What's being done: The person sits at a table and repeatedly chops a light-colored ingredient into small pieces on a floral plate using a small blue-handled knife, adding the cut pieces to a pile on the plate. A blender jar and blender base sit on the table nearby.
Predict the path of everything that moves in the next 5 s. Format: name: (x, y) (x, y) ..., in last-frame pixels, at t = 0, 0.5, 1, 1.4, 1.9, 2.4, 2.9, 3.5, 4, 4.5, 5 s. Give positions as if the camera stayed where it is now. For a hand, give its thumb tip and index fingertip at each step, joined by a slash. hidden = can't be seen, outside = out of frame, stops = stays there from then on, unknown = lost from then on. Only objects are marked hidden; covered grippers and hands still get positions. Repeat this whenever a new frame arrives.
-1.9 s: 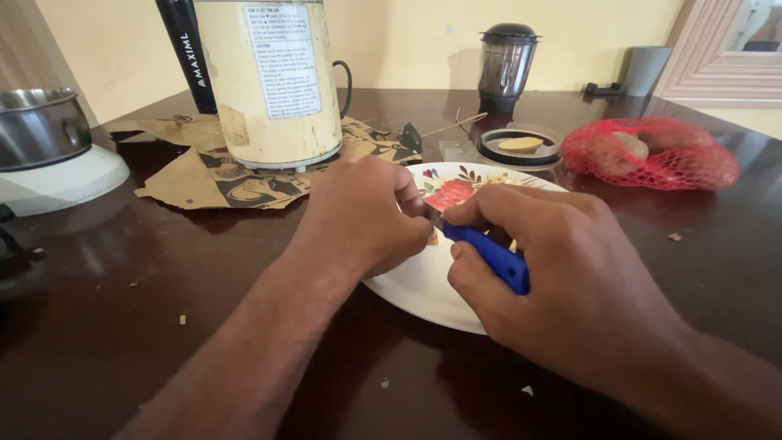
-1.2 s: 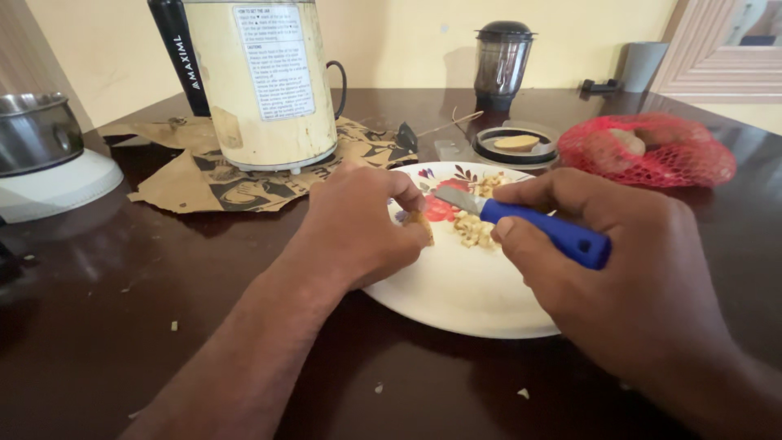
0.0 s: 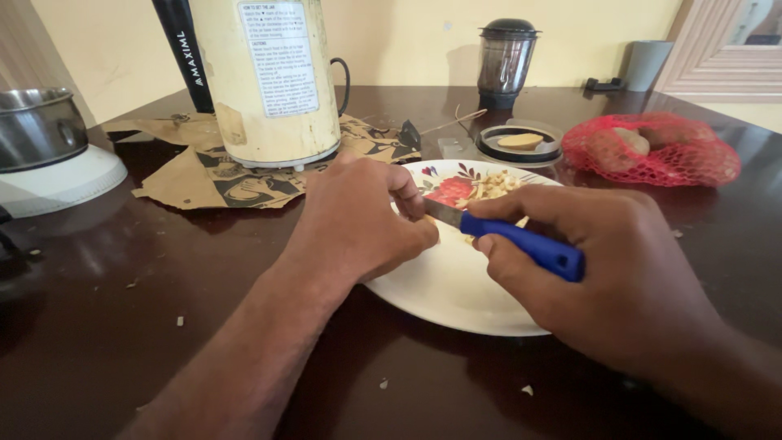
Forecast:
blue-handled knife: (495, 231) (496, 223) (566, 253) (568, 217) (573, 220) (567, 224) (543, 210) (538, 210) (541, 210) (548, 208) (552, 211)
left hand: (425, 231)/(412, 222) (433, 236)/(415, 223) (411, 224)/(406, 221) (414, 218)/(417, 206) (438, 229)/(445, 218) (430, 230)/(443, 217) (445, 243)/(434, 224) (437, 243)/(438, 218) (425, 239)/(435, 220) (431, 239)/(435, 207) (447, 247)/(440, 236)
right hand: (492, 251)/(485, 218) (489, 242)/(484, 215) (561, 272)/(542, 249) (573, 227)/(556, 213) (587, 225)/(562, 211) (577, 230)/(555, 214) (528, 215)/(530, 203) (518, 212)/(517, 202) (525, 212)/(523, 201) (532, 214)/(527, 200) (533, 212)/(531, 203)

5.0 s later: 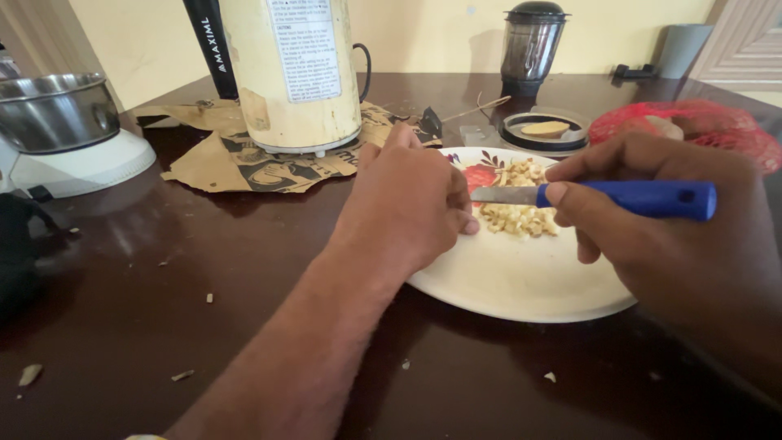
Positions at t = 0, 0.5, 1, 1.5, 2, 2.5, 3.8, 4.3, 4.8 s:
blue-handled knife: (582, 194) (565, 200) (546, 216) (541, 221) (539, 220) (535, 215) (542, 211) (565, 220) (597, 246)
left hand: (469, 231)/(461, 219) (462, 213)/(454, 207) (465, 213)/(454, 213) (463, 214)/(455, 211) (462, 216)/(454, 210) (462, 213)/(452, 203) (456, 209)/(448, 200) (448, 212)/(445, 211) (444, 193)/(438, 201)
right hand: (562, 195)/(560, 186) (540, 213)/(536, 190) (526, 228)/(528, 208) (528, 241)/(532, 213) (524, 234)/(527, 210) (515, 229)/(514, 217) (521, 223)/(529, 218) (545, 227)/(552, 220) (576, 245)/(577, 235)

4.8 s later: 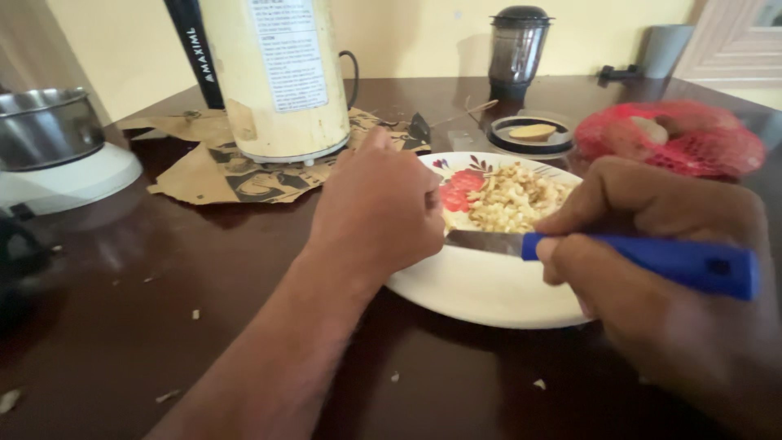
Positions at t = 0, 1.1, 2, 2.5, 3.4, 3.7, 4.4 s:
blue-handled knife: (579, 248) (573, 213) (558, 233) (554, 221) (534, 229) (544, 241) (530, 235)
left hand: (429, 199)/(424, 207) (421, 217)/(431, 219) (440, 214)/(439, 215) (425, 213)/(431, 222) (427, 217)/(427, 223) (423, 207)/(423, 220) (425, 214)/(425, 212)
right hand: (559, 248)/(560, 238) (547, 218)/(556, 208) (525, 238)/(536, 227) (523, 223)/(531, 209) (504, 231)/(517, 216) (511, 242)/(522, 234) (504, 240)/(519, 232)

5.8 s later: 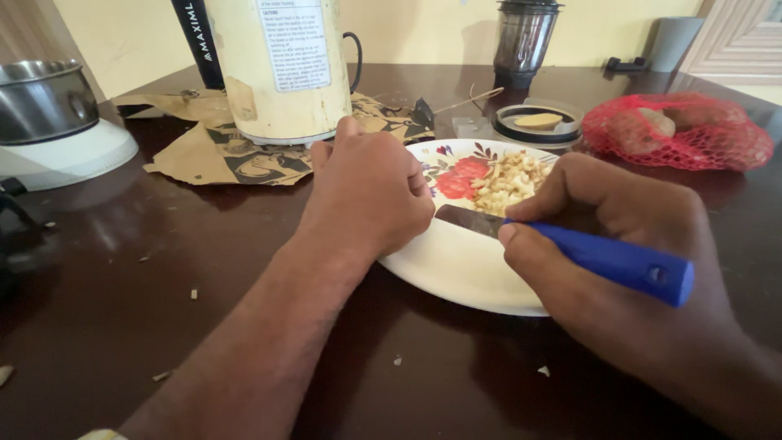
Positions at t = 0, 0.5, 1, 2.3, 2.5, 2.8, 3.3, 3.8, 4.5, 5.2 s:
blue-handled knife: (547, 240) (518, 223) (537, 216) (540, 236) (536, 216) (525, 219) (529, 233) (541, 222) stops
left hand: (413, 194)/(417, 208) (412, 201)/(418, 203) (416, 197)/(419, 203) (413, 191)/(412, 202) (415, 202)/(416, 206) (415, 203)/(415, 207) (415, 184)/(410, 195) (424, 195)/(424, 192) (393, 191)/(398, 199) (404, 197)/(400, 207)
right hand: (506, 236)/(520, 233) (495, 232)/(506, 222) (510, 218)/(522, 208) (502, 238)/(512, 233) (506, 217)/(519, 210) (494, 227)/(501, 226) (500, 235)/(508, 231) (513, 225)/(518, 213) (522, 225)/(527, 211) (518, 222)/(523, 207)

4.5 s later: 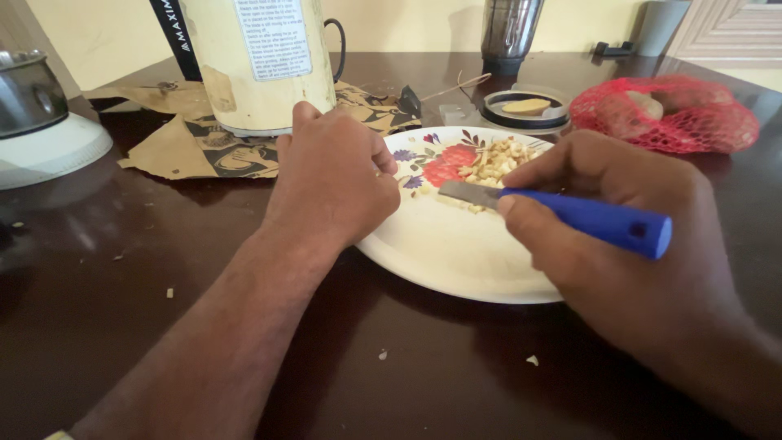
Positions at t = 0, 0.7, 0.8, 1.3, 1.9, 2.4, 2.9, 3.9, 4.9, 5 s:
blue-handled knife: (541, 205) (536, 207) (537, 205) (530, 195) (524, 214) (531, 205) (535, 207) (525, 208) (505, 209) (502, 215)
piece of ginger: (423, 192) (417, 190) (419, 189) (426, 187) (437, 197) (438, 196) (432, 196) (424, 190) stops
left hand: (377, 178)/(383, 187) (389, 185)/(385, 195) (392, 188)/(386, 192) (400, 190)/(396, 194) (419, 199)/(410, 197) (413, 193)/(411, 191) (409, 191)/(409, 191) (408, 191)/(403, 195) (397, 186)/(399, 191) (398, 188)/(398, 194)
right hand: (511, 209)/(515, 195) (506, 206)/(511, 190) (505, 205)/(513, 181) (504, 200)/(509, 187) (496, 227)/(508, 212) (505, 211)/(515, 193) (507, 210)/(520, 193) (500, 213)/(512, 194) (481, 219)/(489, 207) (479, 227)/(487, 220)

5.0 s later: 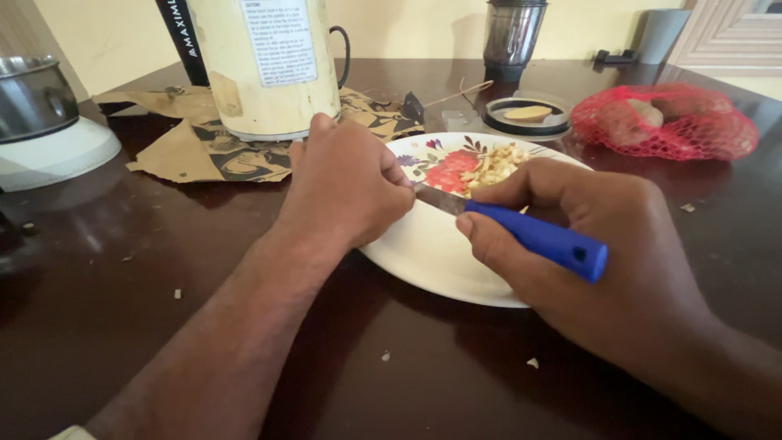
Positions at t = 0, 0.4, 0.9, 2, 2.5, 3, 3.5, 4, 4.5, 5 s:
blue-handled knife: (499, 219) (521, 208) (510, 225) (518, 209) (495, 214) (530, 211) (514, 202) (508, 204) (554, 208) (571, 189)
left hand: (398, 193)/(398, 198) (396, 192)/(396, 198) (396, 187)/(394, 199) (392, 191)/(400, 198) (398, 196)/(387, 206) (392, 181)/(386, 187) (372, 174)/(379, 178) (369, 177)/(386, 171) (382, 175)/(390, 171) (384, 173)/(392, 174)
right hand: (476, 230)/(484, 224) (496, 211)/(505, 195) (479, 231)/(495, 226) (491, 210)/(500, 206) (476, 224)/(484, 220) (503, 213)/(516, 200) (497, 211)/(506, 193) (495, 221)/(498, 206) (529, 205)/(541, 194) (546, 193)/(551, 182)

